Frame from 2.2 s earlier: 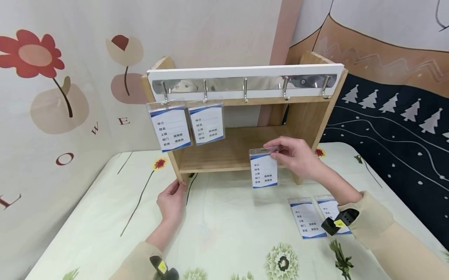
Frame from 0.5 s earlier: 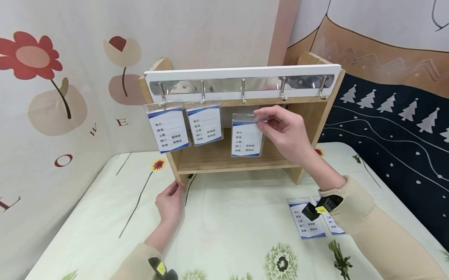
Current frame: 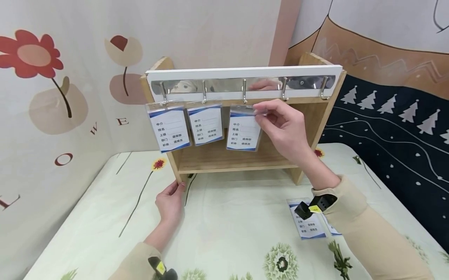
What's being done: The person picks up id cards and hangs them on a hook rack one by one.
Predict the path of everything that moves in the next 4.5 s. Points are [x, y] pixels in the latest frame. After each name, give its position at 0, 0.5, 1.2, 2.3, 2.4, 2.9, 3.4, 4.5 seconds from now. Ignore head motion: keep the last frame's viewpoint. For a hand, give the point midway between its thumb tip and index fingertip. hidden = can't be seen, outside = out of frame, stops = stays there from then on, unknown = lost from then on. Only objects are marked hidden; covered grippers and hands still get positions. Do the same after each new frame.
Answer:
right hand: [251, 113] [248, 104] [246, 103] [249, 105] [248, 106] [251, 109] [263, 127] [287, 181]

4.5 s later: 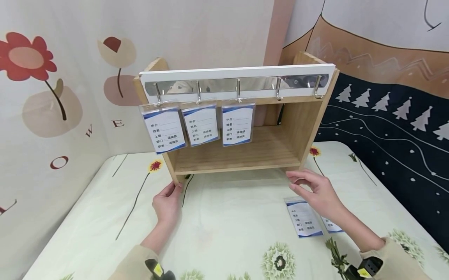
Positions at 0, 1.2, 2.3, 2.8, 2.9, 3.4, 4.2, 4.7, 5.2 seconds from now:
right hand: [284, 180] [297, 200] stops

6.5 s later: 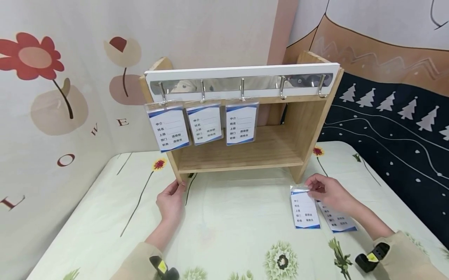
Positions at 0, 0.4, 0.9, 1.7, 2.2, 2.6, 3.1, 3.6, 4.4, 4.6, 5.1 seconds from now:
blue and white ID card: [304, 208] [305, 203] [302, 197] [297, 190] [294, 183] [291, 175] [290, 162] [291, 145] [287, 127] [284, 123] [285, 122]
right hand: [302, 190] [304, 185] [302, 182] [298, 176] [296, 169] [293, 162] [295, 150] [298, 135] [295, 109] [292, 103] [291, 99]

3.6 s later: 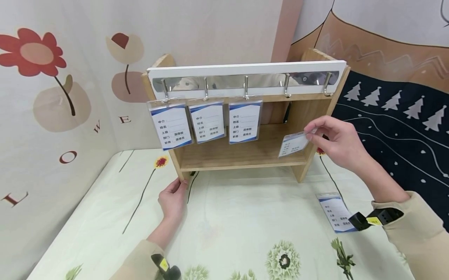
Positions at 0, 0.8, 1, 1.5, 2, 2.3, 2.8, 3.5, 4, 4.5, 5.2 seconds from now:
blue and white ID card: [294, 144] [290, 126] [288, 122] [288, 121] [288, 125] [285, 125] [279, 121] stops
right hand: [302, 134] [299, 108] [297, 101] [295, 98] [292, 97] [290, 98] [288, 100] [300, 114] [317, 142] [323, 160] [324, 177]

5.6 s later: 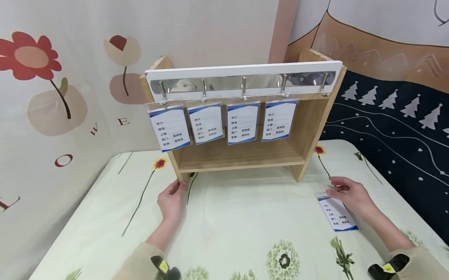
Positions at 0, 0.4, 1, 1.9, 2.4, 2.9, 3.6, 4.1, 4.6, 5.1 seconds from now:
blue and white ID card: [336, 212] [336, 212] [336, 212] [336, 212] [336, 212] [337, 212] [336, 211] [329, 205] [324, 200] [314, 194]
right hand: [323, 185] [325, 189] [328, 194] [328, 194] [326, 196] [326, 197] [327, 195] [323, 188] [320, 183] [316, 180]

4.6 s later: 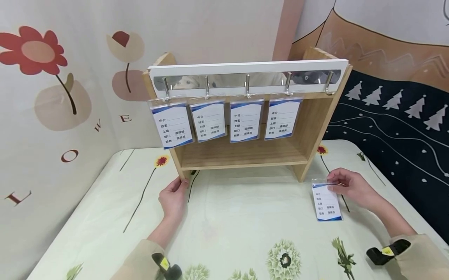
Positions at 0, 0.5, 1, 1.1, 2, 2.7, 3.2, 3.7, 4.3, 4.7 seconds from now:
blue and white ID card: [326, 200] [317, 194] [313, 186] [313, 182] [314, 162] [318, 152] [319, 144] [323, 134] [325, 126] [327, 121]
right hand: [323, 183] [318, 180] [316, 171] [317, 168] [319, 148] [325, 136] [328, 128] [333, 113] [337, 102] [338, 97]

